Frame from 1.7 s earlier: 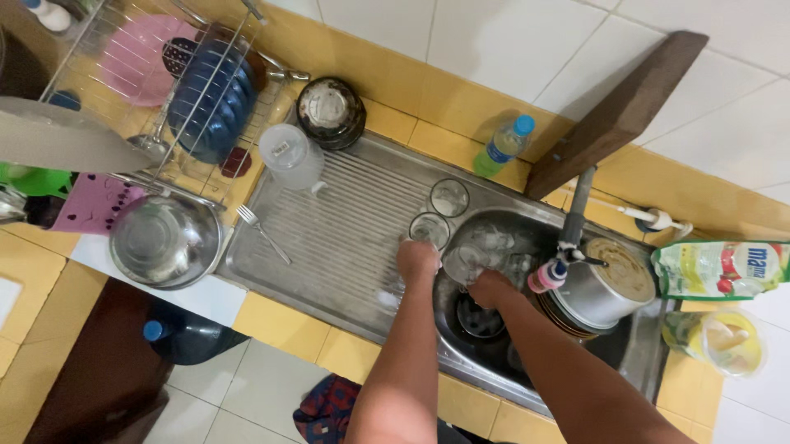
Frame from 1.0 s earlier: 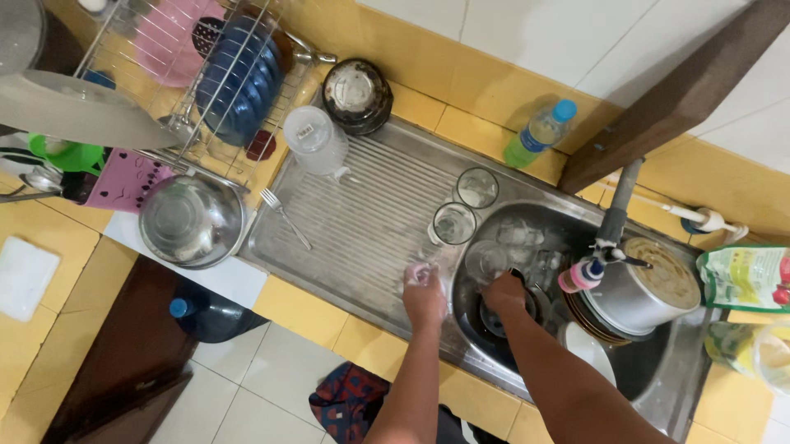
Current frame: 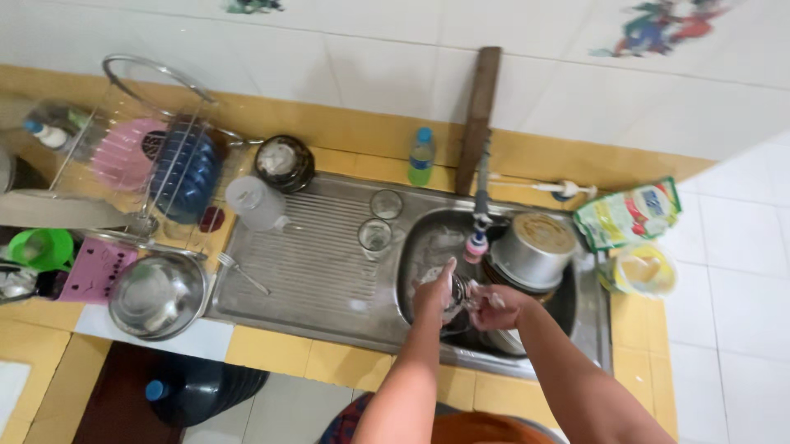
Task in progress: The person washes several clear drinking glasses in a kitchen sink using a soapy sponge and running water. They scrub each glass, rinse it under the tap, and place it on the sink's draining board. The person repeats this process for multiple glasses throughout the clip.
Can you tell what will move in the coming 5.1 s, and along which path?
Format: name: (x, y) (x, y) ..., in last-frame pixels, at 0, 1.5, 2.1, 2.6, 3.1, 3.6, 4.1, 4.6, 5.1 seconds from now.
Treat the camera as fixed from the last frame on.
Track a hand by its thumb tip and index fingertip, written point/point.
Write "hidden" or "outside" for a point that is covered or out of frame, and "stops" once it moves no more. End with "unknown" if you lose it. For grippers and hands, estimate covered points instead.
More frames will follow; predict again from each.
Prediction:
clear glass mug with handle: (454, 294) (591, 247) (584, 242) (523, 261) (523, 269) (524, 267) (538, 260) (535, 248) (529, 253)
yellow sponge: (639, 268) (626, 245) (688, 221) (554, 257) (521, 260) (539, 266) (532, 251) (544, 241) (538, 245)
left hand: (451, 261)/(427, 290) (580, 228)/(594, 241) (567, 217)/(584, 229) (517, 235)/(539, 244) (510, 237)/(533, 241) (524, 247)/(536, 242) (572, 282)/(538, 235) (555, 264)/(529, 232) (511, 228)/(540, 246)
right hand: (473, 284)/(472, 290) (612, 262)/(624, 249) (694, 229)/(717, 207) (559, 265)/(561, 244) (524, 247)/(513, 239) (530, 234)/(528, 227) (534, 221)/(532, 231) (550, 200)/(532, 220) (526, 225)/(539, 236)

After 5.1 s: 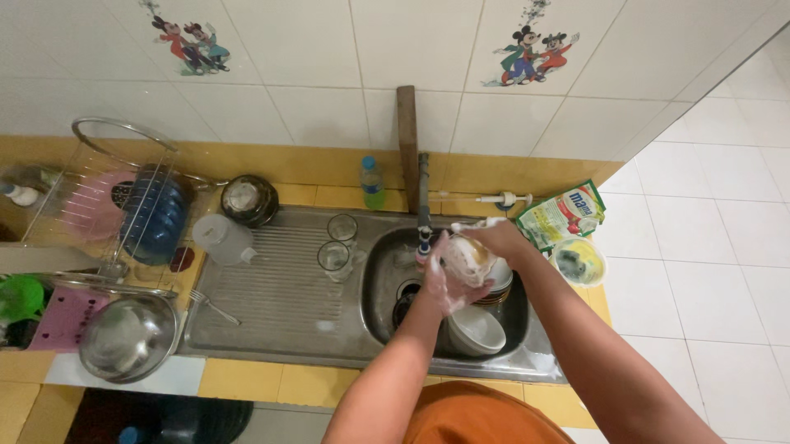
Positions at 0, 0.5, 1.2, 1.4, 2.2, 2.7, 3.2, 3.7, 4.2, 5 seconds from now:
clear glass mug with handle: (464, 259) (463, 247) (474, 252) (470, 246) (464, 247) (472, 259) (455, 237) (453, 241) (475, 239) (481, 240)
yellow sponge: (475, 252) (476, 240) (488, 237) (507, 201) (474, 239) (486, 211) (478, 216) (479, 223) (498, 245) (506, 261)
left hand: (444, 238)/(475, 252) (485, 263)/(455, 231) (461, 235)/(482, 242) (459, 237)/(476, 237) (493, 261)/(464, 228) (459, 235)/(489, 242) (462, 233)/(459, 224) (466, 241)/(456, 229) (465, 224)/(481, 224) (468, 212)/(469, 215)
right hand: (464, 234)/(479, 244) (476, 210)/(478, 230) (482, 202)/(485, 210) (533, 176)/(525, 185) (466, 220)/(482, 228) (465, 217)/(477, 215) (474, 230)/(480, 214) (463, 229)/(489, 213) (493, 223)/(480, 217) (496, 214)/(475, 221)

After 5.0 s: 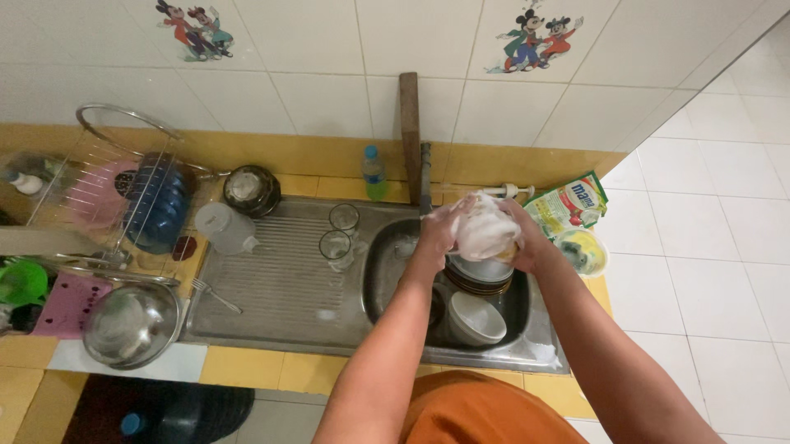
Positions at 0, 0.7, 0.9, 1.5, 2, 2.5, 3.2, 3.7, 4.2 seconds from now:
clear glass mug with handle: (483, 229) (461, 243) (464, 242) (465, 248) (481, 251) (490, 257) (474, 247) (482, 248) (484, 218)
yellow sponge: (507, 250) (478, 213) (481, 210) (489, 215) (506, 223) (513, 229) (501, 210) (498, 220) hidden
left hand: (470, 200)/(471, 205) (459, 214)/(453, 221) (461, 216)/(456, 219) (451, 224)/(466, 231) (462, 227)/(475, 234) (469, 231)/(476, 252) (459, 213)/(463, 237) (471, 217)/(470, 239) (446, 201)/(457, 207)
right hand: (498, 203)/(477, 211) (466, 220)/(465, 204) (473, 213)/(480, 200) (461, 226)/(485, 203) (475, 235)/(499, 219) (491, 227)/(518, 217) (484, 212)/(490, 201) (486, 203)/(471, 217) (498, 201)/(474, 200)

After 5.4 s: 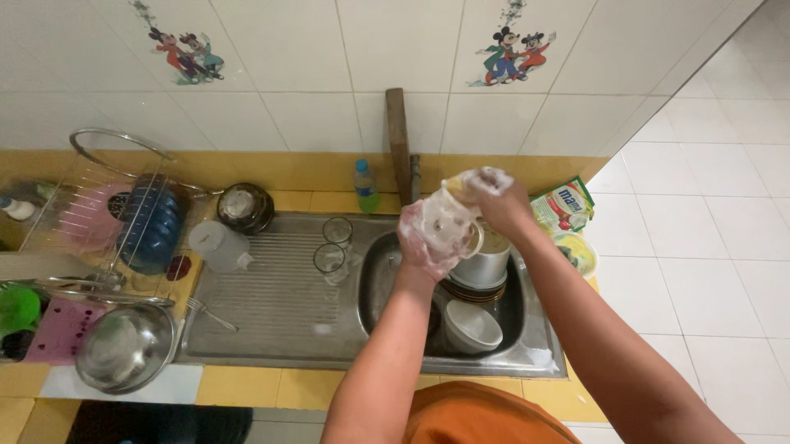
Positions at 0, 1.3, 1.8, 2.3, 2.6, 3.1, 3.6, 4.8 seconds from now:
clear glass mug with handle: (442, 226) (467, 242) (452, 230) (433, 227) (438, 233) (442, 232) (451, 249) (444, 233)
yellow sponge: (462, 187) (483, 194) (491, 203) (475, 224) (474, 224) (476, 221) (471, 228) (472, 216)
left hand: (417, 201)/(452, 193) (457, 234)/(470, 234) (448, 228)/(459, 225) (440, 219)/(438, 217) (451, 231)/(435, 221) (442, 226)/(443, 219) (460, 246)/(451, 239) (447, 225)/(453, 223)
right hand: (470, 183)/(470, 182) (451, 192)/(478, 207) (475, 203)/(477, 196) (463, 228)/(461, 212) (461, 229)/(469, 221) (500, 197)/(478, 193) (471, 224)/(462, 214) (483, 214)/(467, 210)

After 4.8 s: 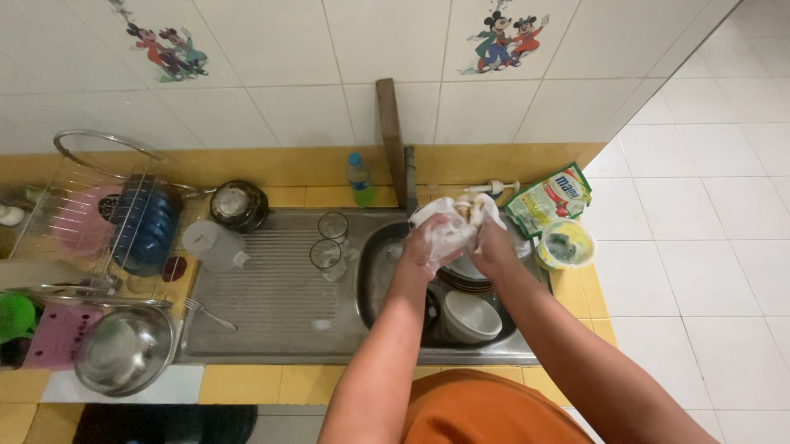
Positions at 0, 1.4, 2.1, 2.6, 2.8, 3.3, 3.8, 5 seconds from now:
clear glass mug with handle: (442, 228) (450, 217) (448, 225) (464, 224) (462, 225) (461, 216) stops
yellow sponge: (470, 210) (483, 195) (476, 198) hidden hidden hidden hidden (491, 191)
left hand: (444, 219)/(451, 218) (440, 189)/(460, 187) (463, 221)/(461, 219) (445, 203)/(464, 198) (440, 199)/(464, 198) (399, 201)/(440, 192) (435, 195)/(466, 192) (465, 200)/(464, 202)
right hand: (481, 208)/(465, 204) (469, 204)/(485, 181) (461, 195)/(456, 191) (482, 201)/(463, 201) (481, 205)/(466, 201) (483, 203)/(470, 189) (485, 192)/(477, 185) (469, 175)/(471, 199)

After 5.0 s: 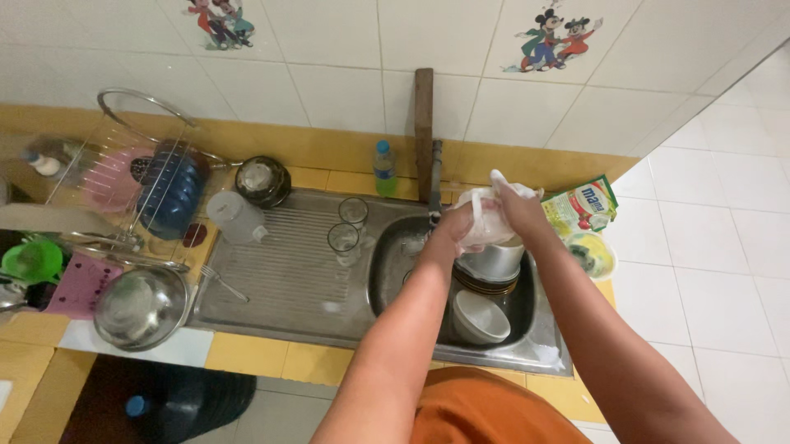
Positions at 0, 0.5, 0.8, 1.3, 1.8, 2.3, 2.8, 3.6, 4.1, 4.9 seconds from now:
clear glass mug with handle: (486, 217) (483, 195) (491, 199) (467, 190) (489, 234) (523, 252) (558, 253) (549, 260) (487, 275) (442, 272)
yellow sponge: (518, 195) (515, 194) (522, 176) (494, 179) (510, 211) (545, 249) (591, 263) (582, 253) stops
left hand: (491, 202)/(488, 205) (474, 174)/(486, 173) (480, 175)/(489, 177) (471, 169)/(469, 176) (500, 226)/(493, 225) (538, 239)/(518, 242) (584, 249)/(551, 244) (560, 264)/(545, 239) (496, 292)/(488, 256) (445, 282)/(435, 289)
right hand: (498, 177)/(497, 202) (532, 172)/(516, 175) (524, 158)/(498, 165) (504, 164)/(495, 169) (503, 188)/(491, 200) (541, 225)/(527, 235) (611, 242)/(589, 247) (564, 244)/(565, 261) (501, 275)/(506, 283) (460, 276)/(473, 280)

